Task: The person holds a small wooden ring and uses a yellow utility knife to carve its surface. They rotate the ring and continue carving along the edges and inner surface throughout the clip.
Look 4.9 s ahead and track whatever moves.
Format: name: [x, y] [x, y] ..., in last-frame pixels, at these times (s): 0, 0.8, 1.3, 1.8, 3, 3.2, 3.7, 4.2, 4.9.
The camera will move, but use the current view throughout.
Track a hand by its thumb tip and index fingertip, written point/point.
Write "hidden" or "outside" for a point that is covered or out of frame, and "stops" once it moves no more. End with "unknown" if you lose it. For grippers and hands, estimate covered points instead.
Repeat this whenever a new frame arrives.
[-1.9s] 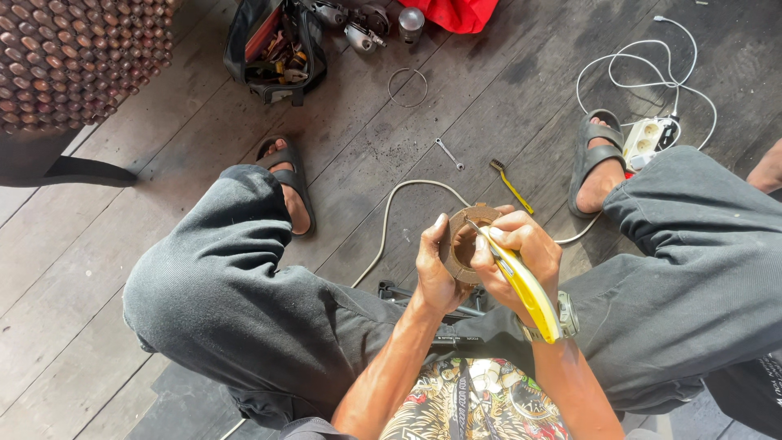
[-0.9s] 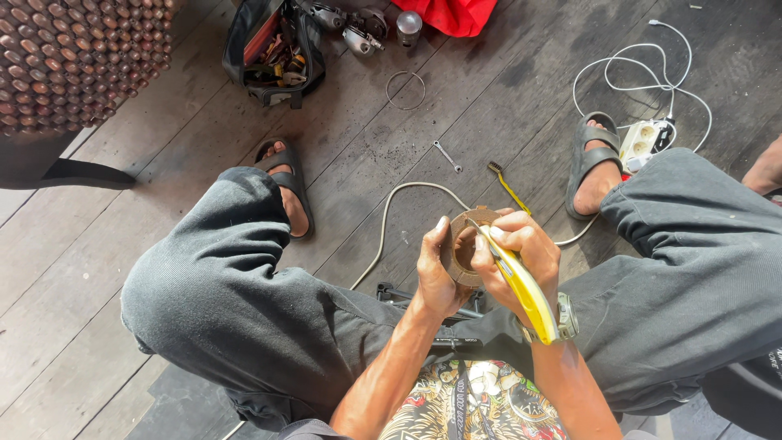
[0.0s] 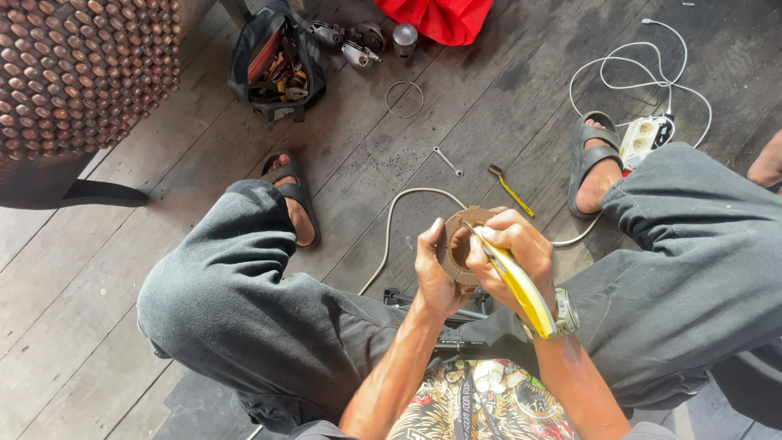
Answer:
yellow utility knife: [518, 281] [516, 282] [512, 278] [518, 282] [528, 280] [529, 283] [533, 279] stops

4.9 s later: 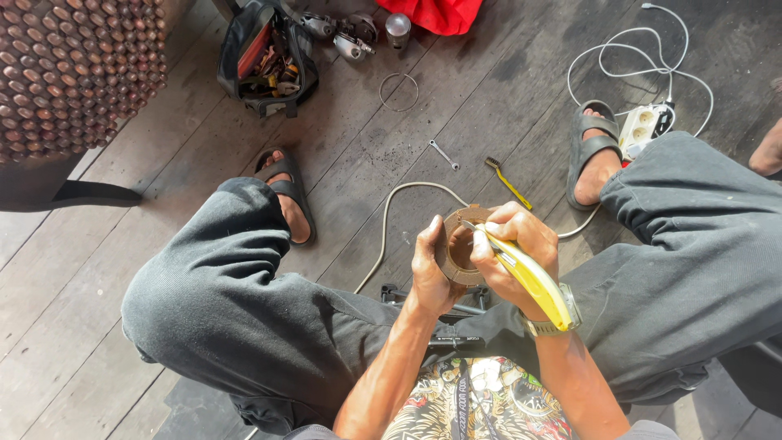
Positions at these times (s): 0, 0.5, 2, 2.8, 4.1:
yellow utility knife: [528, 274] [526, 274] [526, 277] [589, 255] [546, 252]
left hand: [435, 213]/[493, 211] [435, 213]/[493, 210] [436, 221]/[490, 217] [432, 219]/[511, 208] [424, 212]/[493, 201]
right hand: [479, 230]/[491, 241] [479, 229]/[490, 241] [479, 232]/[493, 240] [554, 216]/[568, 208] [495, 219]/[495, 215]

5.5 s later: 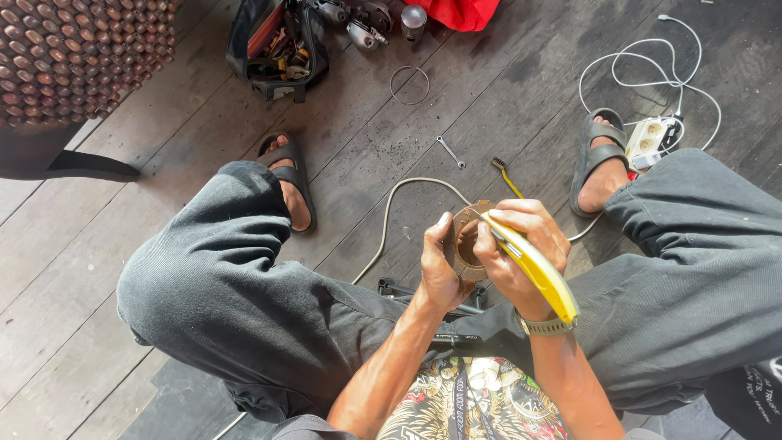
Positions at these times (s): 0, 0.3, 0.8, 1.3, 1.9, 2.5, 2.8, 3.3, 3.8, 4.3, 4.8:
brown notched ring: [479, 242] [479, 242] [478, 242] [477, 241] [475, 241] [473, 241] [473, 243] [474, 243] [476, 241] [480, 231] [492, 224]
yellow utility knife: [534, 265] [536, 268] [536, 270] [537, 271] [533, 272] [526, 273] [528, 277] [528, 276] [535, 273] [569, 238] [570, 235]
left hand: [446, 212]/[496, 207] [445, 212]/[496, 209] [445, 213]/[497, 208] [444, 211]/[500, 209] [443, 211]/[501, 207] [440, 212]/[494, 206] [441, 216]/[499, 208] [440, 213]/[494, 205] [443, 216]/[494, 208] [436, 210]/[492, 191] [479, 209]/[479, 189]
right hand: [482, 220]/[494, 216] [482, 223]/[493, 221] [483, 225]/[494, 220] [484, 225]/[493, 223] [482, 228]/[490, 222] [478, 230]/[485, 226] [475, 235]/[483, 231] [479, 231]/[487, 228] [479, 227]/[486, 224] [541, 191]/[550, 174] [514, 197]/[536, 179]

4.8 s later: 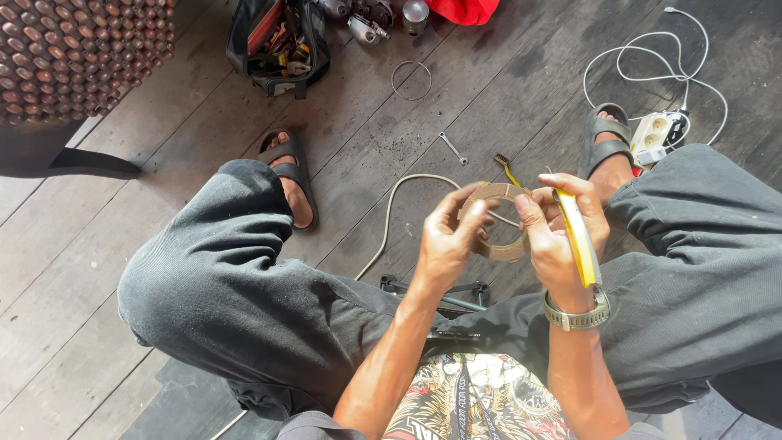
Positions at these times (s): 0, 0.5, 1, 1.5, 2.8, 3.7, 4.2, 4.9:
yellow utility knife: [577, 232] [579, 234] [578, 234] [567, 261] [528, 265] [533, 271] [525, 270] [526, 276]
left hand: [484, 206]/[484, 185] [472, 200]/[484, 198] [436, 193]/[479, 194] [463, 209]/[485, 205] [462, 213]/[480, 217] stops
right hand: [520, 194]/[543, 176] [522, 197]/[544, 178] [521, 196]/[543, 179] [536, 219]/[539, 194] [486, 224]/[498, 221] [491, 224]/[499, 224] [487, 226]/[493, 222] [490, 227]/[494, 229]

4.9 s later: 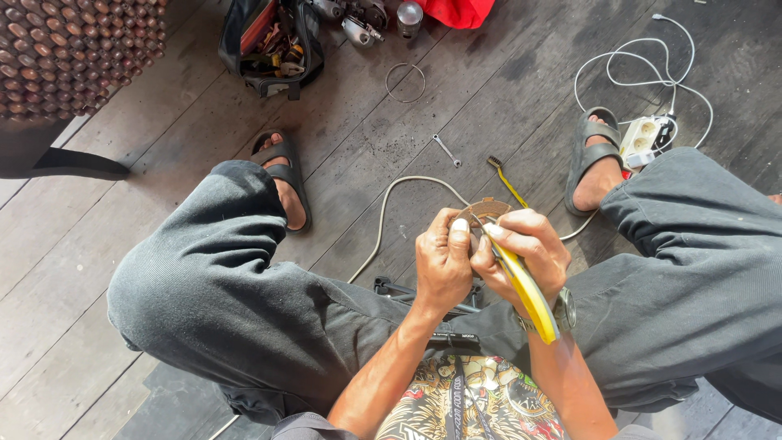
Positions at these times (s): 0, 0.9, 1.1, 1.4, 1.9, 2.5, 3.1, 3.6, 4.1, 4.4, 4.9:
brown notched ring: [486, 238] [489, 239] [491, 240] [491, 240] [492, 241] [493, 241] [495, 241] [493, 227] [511, 220] [511, 230] [513, 236]
yellow utility knife: [520, 279] [531, 278] [539, 277] [551, 281] [557, 280] [557, 279] [553, 269] [579, 240] [596, 245] [597, 254] [609, 261]
left hand: [457, 220]/[476, 225] [460, 221]/[480, 225] [464, 223]/[481, 228] [462, 224]/[479, 229] [467, 225]/[482, 229] [468, 225]/[485, 227] [464, 223]/[482, 229] [482, 210]/[483, 219] [419, 185]/[438, 177] [428, 170]/[458, 187] [374, 181]/[403, 151]
right hand: [484, 230]/[488, 232] [491, 228]/[494, 233] [494, 226]/[499, 229] [499, 230]/[504, 232] [501, 229]/[506, 233] [502, 226]/[507, 232] [499, 219]/[508, 221] [554, 198]/[574, 168] [552, 193]/[568, 181] [546, 202]/[564, 191] [556, 210]/[572, 199]

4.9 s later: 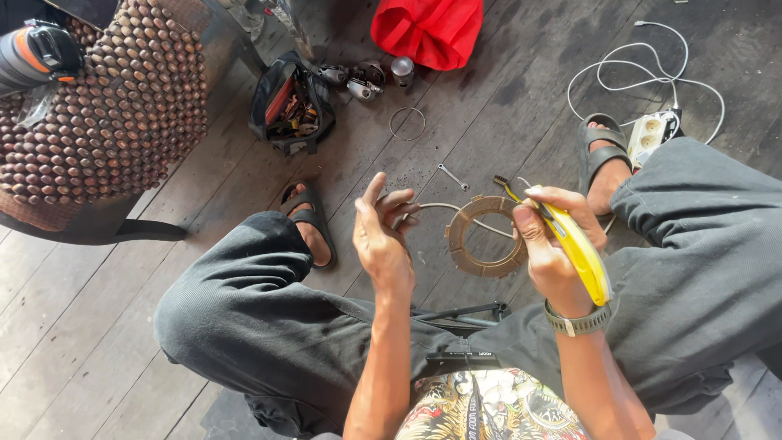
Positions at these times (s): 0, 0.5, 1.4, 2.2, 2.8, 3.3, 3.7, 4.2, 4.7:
brown notched ring: [486, 236] [469, 232] [467, 240] stops
yellow utility knife: [577, 247] [564, 252] [544, 252] [533, 245] [539, 246] stops
left hand: [357, 203]/[382, 177] [454, 222]/[462, 212] [458, 227]/[467, 222] stops
right hand: [520, 208]/[532, 195] [536, 215]/[534, 195] [478, 226]/[490, 225] [472, 222]/[483, 221] [473, 226]/[485, 226] stops

